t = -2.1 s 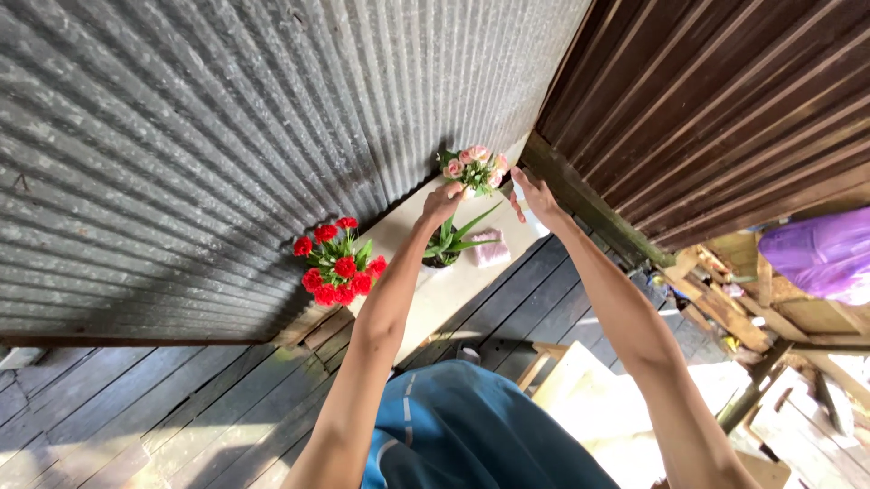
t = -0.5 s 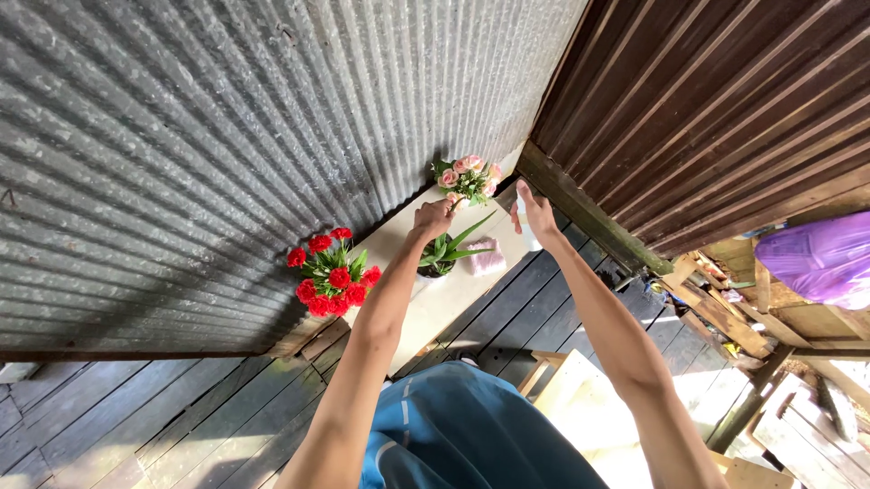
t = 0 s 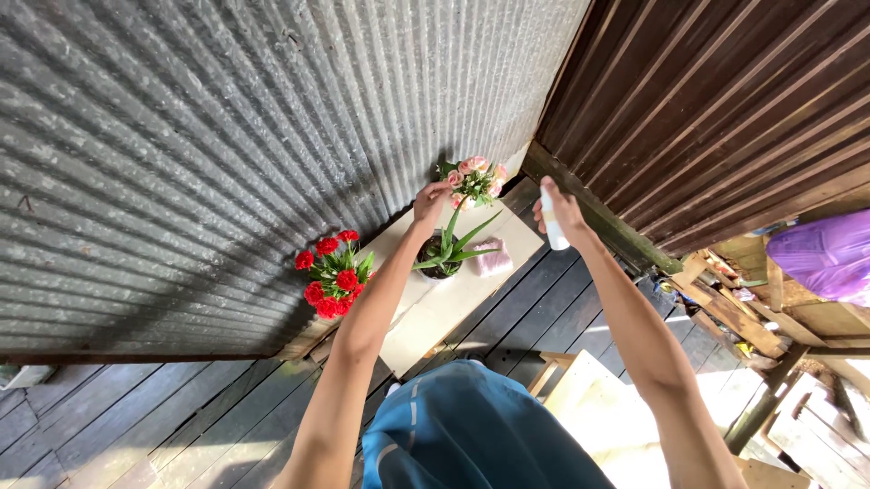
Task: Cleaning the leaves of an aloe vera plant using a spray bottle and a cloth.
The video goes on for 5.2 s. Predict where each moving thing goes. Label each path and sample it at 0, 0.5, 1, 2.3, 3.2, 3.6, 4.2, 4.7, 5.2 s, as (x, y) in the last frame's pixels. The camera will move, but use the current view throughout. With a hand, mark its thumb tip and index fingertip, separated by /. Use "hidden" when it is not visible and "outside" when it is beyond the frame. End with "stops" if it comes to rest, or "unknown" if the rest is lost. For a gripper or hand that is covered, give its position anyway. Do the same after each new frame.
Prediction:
white spray bottle: (552, 220) (562, 238) (553, 251) (539, 280) (484, 309) (467, 295) (468, 289) stops
left hand: (453, 189)/(452, 183) (500, 237)/(493, 241) (483, 270)/(484, 277) (467, 256)/(475, 259) (432, 301)/(431, 299) (430, 307)/(426, 283) (434, 308)/(430, 281) (433, 315)/(429, 284) (431, 316)/(431, 284)
right hand: (543, 180)/(533, 214) (569, 195)/(549, 226) (553, 209)/(537, 241) (527, 241)/(521, 273) (484, 271)/(475, 305) (466, 259)/(459, 289) (470, 256)/(462, 282) (472, 256)/(471, 279) (470, 255)/(473, 279)

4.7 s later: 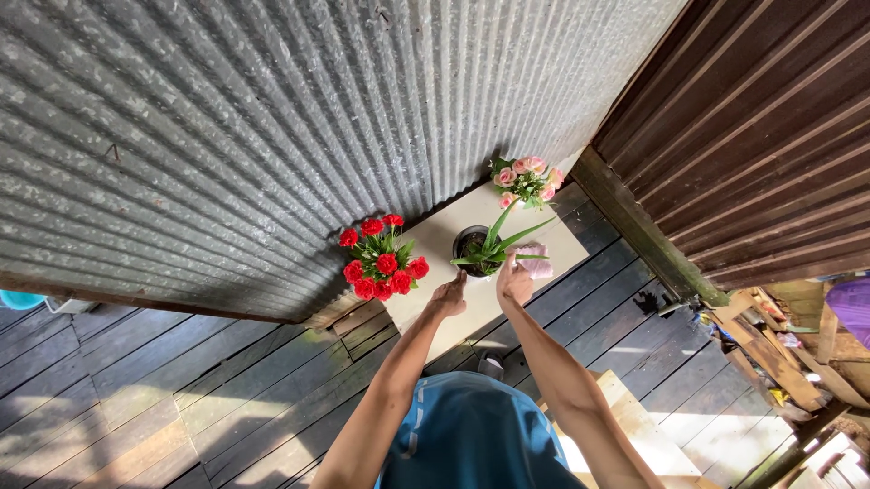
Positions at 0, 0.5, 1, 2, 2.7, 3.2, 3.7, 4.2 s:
white spray bottle: (504, 283) (506, 279) (507, 277) (581, 276) (596, 254) (613, 245) (598, 250) (584, 245)
left hand: (464, 301)/(464, 270) (462, 302)/(466, 270) (463, 300)/(466, 271) (478, 296)/(466, 303) (514, 196)/(510, 220) (492, 200)/(498, 211) (470, 217)/(461, 241) (430, 242)/(452, 240)
right hand: (513, 249)/(507, 272) (511, 248)/(509, 273) (513, 243)/(509, 267) (596, 251)/(572, 269) (593, 212)/(576, 241) (628, 208)/(599, 230) (593, 213)/(579, 238) (589, 204)/(572, 235)

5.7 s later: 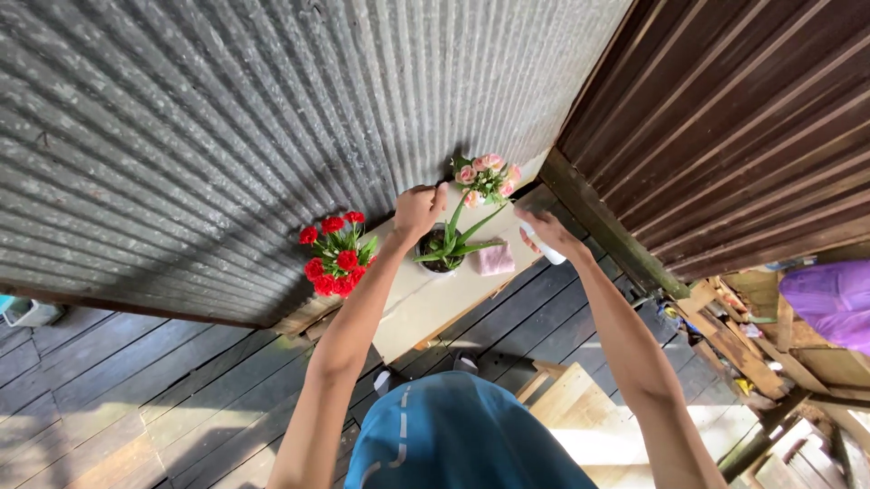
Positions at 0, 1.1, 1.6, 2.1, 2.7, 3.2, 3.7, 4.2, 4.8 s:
white spray bottle: (542, 242) (549, 236) (560, 233) (478, 246) (465, 250) (467, 296) (445, 298) (450, 301) (487, 305)
left hand: (438, 181)/(437, 213) (496, 199)/(512, 181) (476, 176)/(483, 168) (424, 206)/(423, 199) (408, 232)/(409, 226) (410, 248)/(413, 241) (407, 259)/(410, 253) (409, 263)/(414, 258) (429, 272)/(417, 269)
right hand: (516, 210)/(524, 239) (524, 205)/(529, 230) (538, 195)/(538, 225) (449, 226)/(471, 252) (447, 228)/(456, 259) (469, 261)/(460, 286) (468, 270)/(453, 279) (476, 270)/(456, 283) (511, 273)/(490, 287)

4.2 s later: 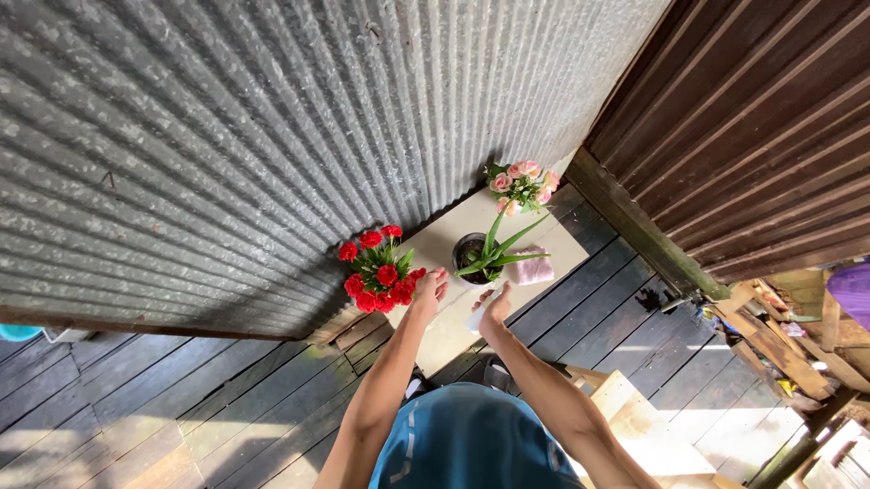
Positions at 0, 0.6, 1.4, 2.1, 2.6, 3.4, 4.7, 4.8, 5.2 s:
white spray bottle: (483, 311) (522, 315) (531, 321) (567, 245) (528, 242) (513, 259) (519, 254) (528, 240) (511, 256)
left hand: (439, 272)/(443, 266) (458, 279)/(445, 276) (451, 270)/(443, 269) (444, 270)/(443, 270) (459, 269)/(446, 266) (452, 258)/(442, 255) (472, 279)/(454, 273) (479, 277)/(461, 273) (475, 265)/(464, 271)
right hand: (509, 279)/(489, 292) (546, 282)/(524, 297) (550, 285)/(530, 302) (560, 219)/(550, 251) (504, 229)/(514, 231) (489, 248)/(502, 260) (500, 240)/(520, 256) (509, 230)/(524, 240) (486, 234)/(507, 255)

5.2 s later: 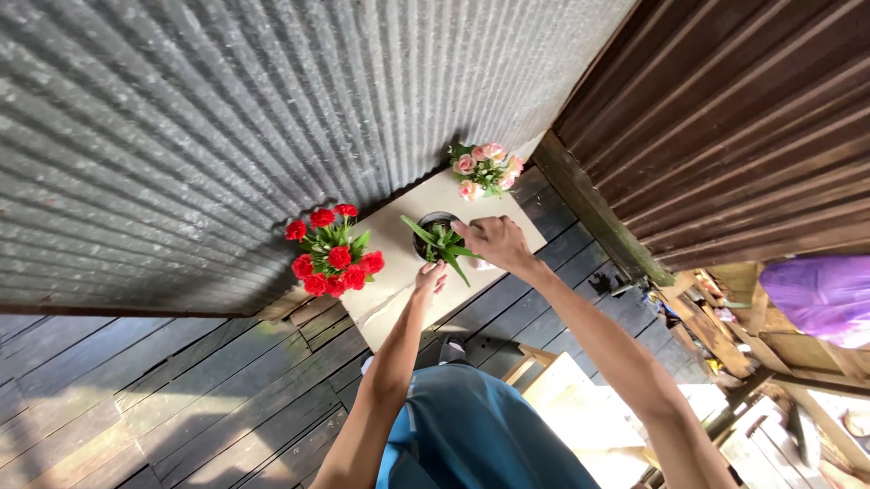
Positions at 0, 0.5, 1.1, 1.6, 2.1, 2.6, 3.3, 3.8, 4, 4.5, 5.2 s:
white spray bottle: (483, 253) (481, 252) (489, 235) (511, 226) (516, 235) (496, 250) (492, 284) (501, 292) (502, 281) (509, 265) (508, 305)
left hand: (446, 255)/(435, 260) (445, 254)/(429, 257) (434, 254)/(422, 251) (419, 246)/(424, 246) (428, 263)/(423, 259) (415, 264)/(414, 260) (404, 254)/(423, 252) (409, 271)/(423, 249) (416, 273)/(432, 262) (439, 299)/(442, 272) (421, 300)/(425, 273)
right hand: (459, 229)/(479, 250) (458, 225)/(472, 245) (466, 215)/(476, 227) (499, 194)/(491, 224) (507, 200)/(498, 230) (476, 225)/(485, 256) (454, 250)/(470, 280) (458, 269)/(477, 293) (469, 246)/(471, 273) (486, 228)/(483, 258) (507, 270)/(499, 295)

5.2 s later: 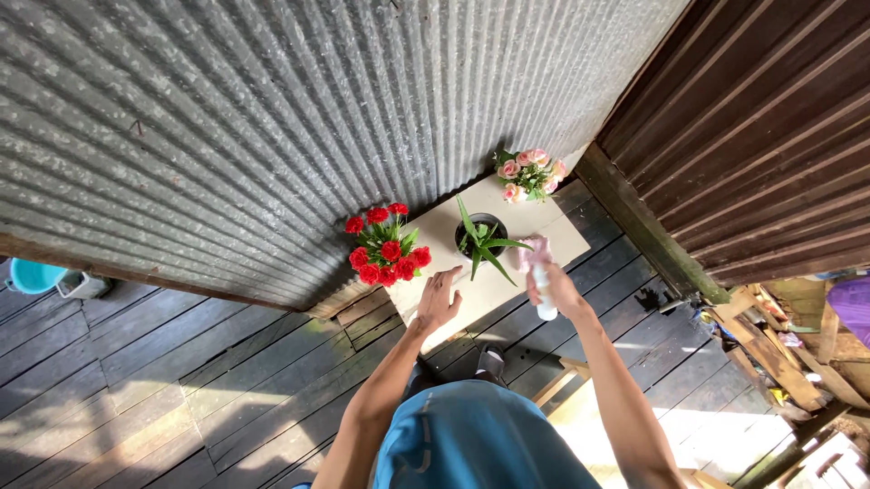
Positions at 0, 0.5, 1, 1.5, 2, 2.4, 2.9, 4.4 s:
white spray bottle: (542, 291) (537, 325) (524, 321) (491, 314) (493, 303) (507, 287) (496, 272) (429, 267)
left hand: (456, 291)/(461, 265) (452, 287)/(445, 272) (436, 288)/(436, 287) (431, 286)/(434, 285) (433, 285)/(438, 283) (416, 277)/(408, 270) (490, 283)/(487, 268) (427, 238)/(434, 243)
right hand: (541, 257)/(534, 281) (543, 282)/(536, 311) (541, 286)/(521, 308) (492, 298)/(484, 318) (485, 292)/(481, 308) (506, 274)/(504, 271) (497, 258)/(509, 267) (567, 295)/(540, 295)

